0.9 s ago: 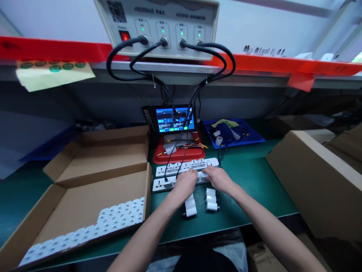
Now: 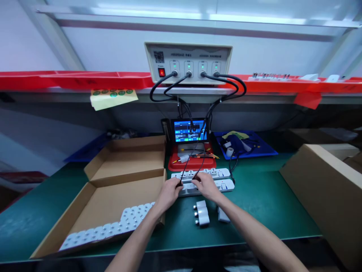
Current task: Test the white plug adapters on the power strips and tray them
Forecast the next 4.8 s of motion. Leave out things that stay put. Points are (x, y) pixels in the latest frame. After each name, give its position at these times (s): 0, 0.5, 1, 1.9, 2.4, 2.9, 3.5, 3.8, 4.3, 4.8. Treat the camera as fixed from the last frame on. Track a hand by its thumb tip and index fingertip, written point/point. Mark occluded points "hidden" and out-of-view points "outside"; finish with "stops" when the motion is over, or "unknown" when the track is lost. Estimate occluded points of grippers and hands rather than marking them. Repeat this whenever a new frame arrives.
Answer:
white plug adapter: hidden hidden hidden hidden (184, 193) (112, 214) hidden hidden hidden hidden
white plug adapter: hidden hidden hidden (186, 187) (187, 189) (117, 213) hidden hidden hidden hidden
white plug adapter: (204, 220) (204, 220) (204, 220) (204, 220) (204, 220) (204, 220) (204, 220) (193, 208) (177, 190) (189, 189)
white plug adapter: (223, 204) (223, 204) (223, 204) (223, 204) (223, 204) (223, 204) (224, 197) (196, 187) (188, 188) (189, 189)
thin black test cable: (183, 171) (204, 170) stops
thin black test cable: (199, 169) (221, 169) stops
left hand: (181, 186)/(182, 188) (207, 181)/(209, 185) (208, 181)/(210, 185) (179, 191)/(183, 187) (189, 189)/(187, 179) (117, 201)/(116, 208) (192, 213)/(192, 199) (204, 229)/(208, 223) (177, 191)/(181, 185) (191, 188)/(192, 186)
right hand: (194, 181)/(194, 182) (218, 182)/(219, 185) (219, 183)/(218, 185) (192, 189)/(189, 187) (189, 188)/(186, 186) (226, 204)/(221, 197) (225, 196)/(220, 193) (203, 191)/(194, 185) (197, 190)/(190, 185) (220, 181)/(221, 183)

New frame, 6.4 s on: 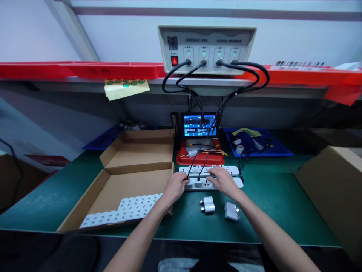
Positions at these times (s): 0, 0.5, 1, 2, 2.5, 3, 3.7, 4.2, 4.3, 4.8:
white plug adapter: hidden (227, 179) (217, 182) hidden hidden hidden hidden hidden hidden hidden
white plug adapter: (209, 208) (209, 208) (209, 208) (209, 208) (215, 212) hidden hidden (216, 184) stops
white plug adapter: (230, 208) (230, 208) (230, 208) (232, 196) (224, 183) stops
thin black test cable: (191, 166) (190, 168) (190, 168) (190, 168) (190, 168) (190, 168) (192, 165) (211, 165) (214, 165) (218, 167)
thin black test cable: (203, 166) (203, 166) (203, 166) (203, 166) (203, 166) (203, 166) (206, 164) (231, 167) stops
left hand: (187, 179)/(187, 184) (213, 185)/(218, 182) (217, 182)/(214, 171) (175, 195)/(174, 185) (214, 213)/(217, 211) (214, 184)/(217, 183) (189, 181)/(189, 182) (213, 178)/(214, 182) (216, 178)/(217, 182) (217, 180)/(217, 182)
right hand: (208, 178)/(207, 175) (228, 181)/(225, 176) (220, 183)/(216, 181) (232, 194)/(228, 189) (228, 186)/(223, 181) (229, 186)/(223, 182) (200, 177)/(200, 178) (227, 180)/(229, 182) stops

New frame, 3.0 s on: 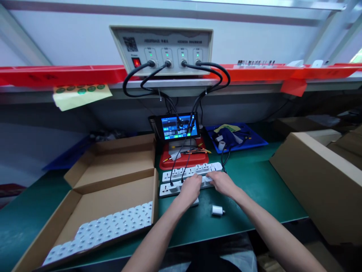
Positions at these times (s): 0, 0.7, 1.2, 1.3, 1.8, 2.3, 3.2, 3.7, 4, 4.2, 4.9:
white plug adapter: (195, 202) (195, 202) (195, 202) (195, 202) (195, 202) (195, 202) (195, 202) (195, 202) (191, 203) (188, 203) (181, 185)
white plug adapter: (173, 189) hidden hidden hidden hidden hidden (142, 187) hidden hidden hidden hidden
white plug adapter: (182, 186) (182, 186) hidden hidden hidden (181, 181) (146, 185) hidden hidden hidden hidden
white plug adapter: (217, 210) (217, 210) (217, 210) (217, 210) (217, 210) (217, 210) (217, 210) (194, 182) (184, 183) (183, 184) hidden
thin black test cable: (172, 172) (173, 167) (192, 164) (195, 164) (200, 165) stops
thin black test cable: (184, 169) (187, 165) (213, 163) stops
left hand: (198, 182)/(201, 181) (172, 184)/(172, 185) (196, 177)/(197, 181) (198, 176)/(200, 180) (200, 178)/(201, 180) (171, 187)/(176, 182) (147, 183)/(146, 186) (173, 192)/(172, 195) (193, 211)/(198, 206) (183, 206)/(187, 201) (180, 185)/(181, 182)
right hand: (213, 182)/(207, 179) (182, 178)/(183, 179) (210, 176)/(212, 178) (210, 176)/(211, 178) (211, 176)/(211, 178) (188, 185)/(183, 182) (208, 203)/(205, 200) (194, 187)/(188, 181) (186, 185)/(184, 185) (186, 185)/(184, 185) (213, 174)/(215, 176)

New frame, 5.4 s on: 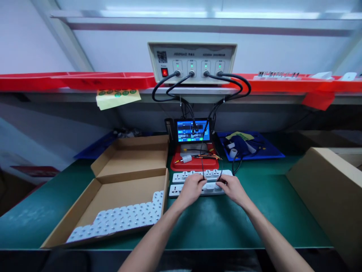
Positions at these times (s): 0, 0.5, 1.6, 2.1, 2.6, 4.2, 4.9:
white plug adapter: (218, 189) hidden hidden hidden (224, 180) hidden hidden
thin black test cable: (203, 168) (182, 169) (184, 171) stops
thin black test cable: (221, 171) (198, 169) (197, 170) (196, 174) stops
cardboard tray box with lid: (330, 196) (330, 196) (330, 196) (330, 196) (330, 196) outside outside
left hand: (204, 181)/(206, 184) (182, 183)/(181, 188) (180, 185)/(182, 189) (189, 183)/(189, 177) (208, 188)/(213, 185) unknown
right hand: (217, 182)/(217, 186) (193, 184)/(192, 186) (193, 184)/(193, 187) (209, 185)/(207, 179) (222, 181)/(219, 177) (351, 255)/outside (291, 182)/(287, 183)

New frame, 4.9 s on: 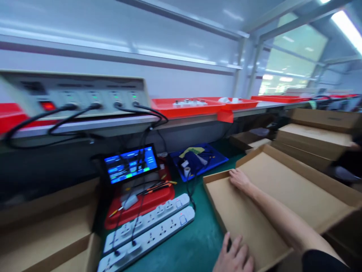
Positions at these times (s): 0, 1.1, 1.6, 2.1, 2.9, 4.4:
white plug adapter: hidden hidden hidden (172, 214) (157, 227) (161, 232)
thin black test cable: (115, 236) (115, 236) (115, 236) (115, 236) (117, 227) (139, 217)
thin black test cable: (135, 225) (135, 225) (135, 225) (135, 225) (135, 225) (159, 209)
cardboard tray box with lid: (271, 202) hidden hidden (165, 240) stops
left hand: (256, 271)/(249, 259) outside outside outside (111, 255)/(112, 258) (108, 259)/(111, 249)

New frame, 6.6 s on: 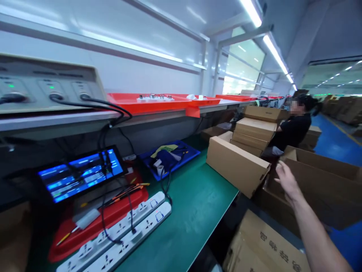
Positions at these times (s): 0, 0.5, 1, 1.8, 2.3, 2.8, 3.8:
cardboard tray box with lid: (238, 162) (223, 156) (184, 145) stops
small craft knife: hidden hidden hidden hidden (133, 186) (126, 183) (235, 222)
right hand: (276, 165)/(277, 161) (216, 182)/(219, 178) (194, 186)/(191, 179) (211, 212)/(208, 211) (167, 198)/(162, 199) (133, 194)/(133, 190) (239, 224)/(238, 224)

